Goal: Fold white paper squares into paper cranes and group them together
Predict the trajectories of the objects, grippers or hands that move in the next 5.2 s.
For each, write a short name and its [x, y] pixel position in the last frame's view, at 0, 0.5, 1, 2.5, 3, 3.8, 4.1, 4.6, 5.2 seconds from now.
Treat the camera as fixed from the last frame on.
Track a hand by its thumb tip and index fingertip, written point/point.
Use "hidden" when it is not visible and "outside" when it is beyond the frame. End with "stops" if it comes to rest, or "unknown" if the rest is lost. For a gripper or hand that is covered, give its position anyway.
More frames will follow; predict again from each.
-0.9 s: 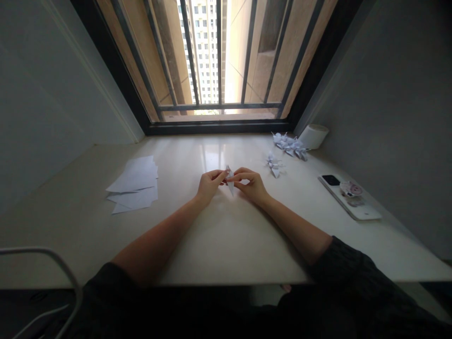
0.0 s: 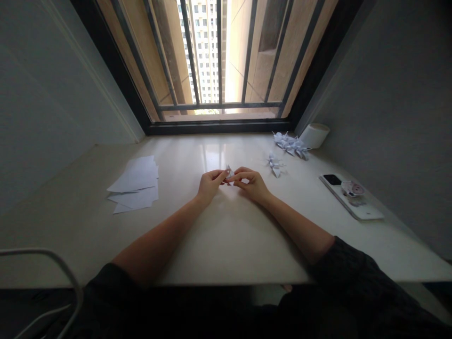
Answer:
left hand: [230, 171]/[231, 177] [226, 169]/[230, 173] [228, 170]/[231, 174] [227, 168]/[229, 168] [226, 168]/[229, 169] [233, 175]/[232, 168] [234, 178]/[229, 167] [231, 175]/[230, 173] [232, 176]/[229, 173]
right hand: [232, 182]/[227, 181] [233, 177]/[229, 171] [234, 175]/[236, 171] [233, 177]/[232, 168] [235, 174]/[231, 171] [234, 174]/[235, 168] [235, 174]/[234, 174] [233, 176]/[234, 164] [234, 176]/[233, 172]

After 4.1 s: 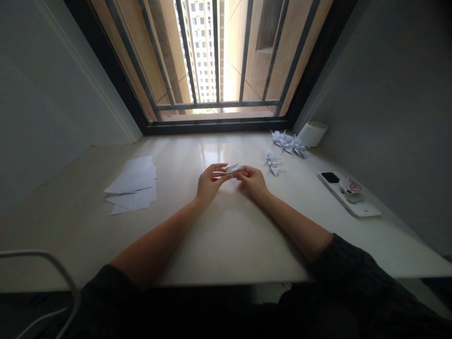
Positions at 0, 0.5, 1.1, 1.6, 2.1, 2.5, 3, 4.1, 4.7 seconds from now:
left hand: [232, 177]/[227, 166] [229, 174]/[228, 172] [230, 176]/[228, 173] [229, 173]/[226, 172] [229, 174]/[222, 172] [236, 182]/[233, 179] [237, 183]/[234, 185] [232, 175]/[231, 176] [234, 177]/[233, 178]
right hand: [233, 173]/[233, 173] [231, 175]/[233, 164] [232, 175]/[231, 171] [232, 175]/[231, 171] [233, 175]/[234, 172] [234, 173]/[234, 161] [233, 174]/[232, 167] [232, 172]/[232, 171] [233, 173]/[233, 173]

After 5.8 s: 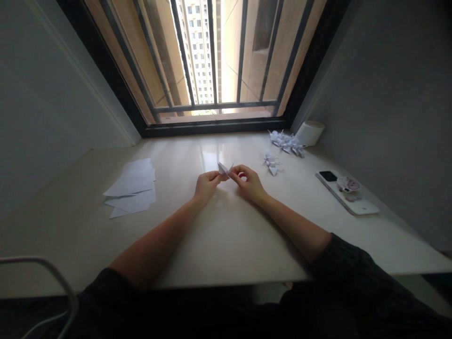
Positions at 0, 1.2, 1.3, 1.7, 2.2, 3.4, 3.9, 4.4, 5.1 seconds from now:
right hand: [229, 174]/[230, 175] [231, 173]/[232, 175] [231, 173]/[231, 176] [231, 173]/[233, 176] [239, 165]/[237, 174] [234, 169]/[233, 176] stops

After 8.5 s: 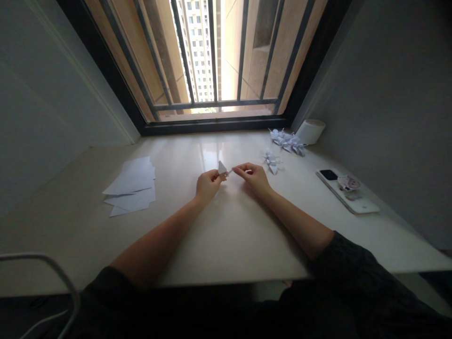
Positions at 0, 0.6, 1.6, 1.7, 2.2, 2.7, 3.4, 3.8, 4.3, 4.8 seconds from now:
left hand: [227, 174]/[226, 179] [227, 175]/[227, 179] [227, 173]/[225, 179] [226, 173]/[225, 179] [227, 172]/[225, 179] [228, 174]/[227, 180] [226, 171]/[227, 178] [227, 173]/[229, 179] [223, 170]/[224, 167] [226, 172]/[225, 172]
right hand: [234, 169]/[234, 170] [233, 171]/[233, 171] [236, 167]/[234, 170] [233, 170]/[233, 172] [235, 169]/[235, 173] [234, 169]/[235, 174] [239, 165]/[234, 170] [229, 175]/[230, 174] [228, 176]/[230, 177] [226, 181]/[228, 182]

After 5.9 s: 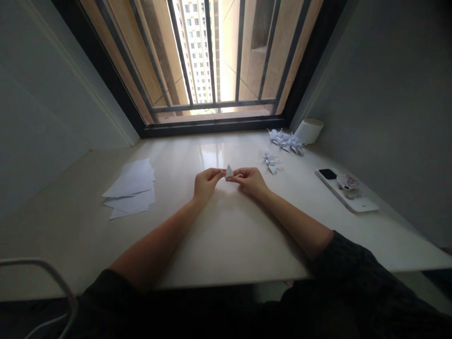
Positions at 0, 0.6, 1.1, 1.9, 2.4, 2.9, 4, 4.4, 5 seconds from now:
left hand: [225, 173]/[225, 173] [222, 171]/[223, 172] [221, 170]/[223, 173] [224, 172]/[224, 174] [222, 170]/[224, 172] [220, 168]/[219, 177] [224, 173]/[224, 173] [232, 178]/[231, 171] [225, 172]/[227, 177]
right hand: [227, 179]/[228, 176] [227, 177]/[227, 179] [227, 175]/[229, 178] [228, 177]/[228, 176] [226, 179]/[230, 183] [225, 181]/[228, 185] [231, 173]/[229, 174] [230, 173]/[229, 174] [231, 170]/[233, 174]

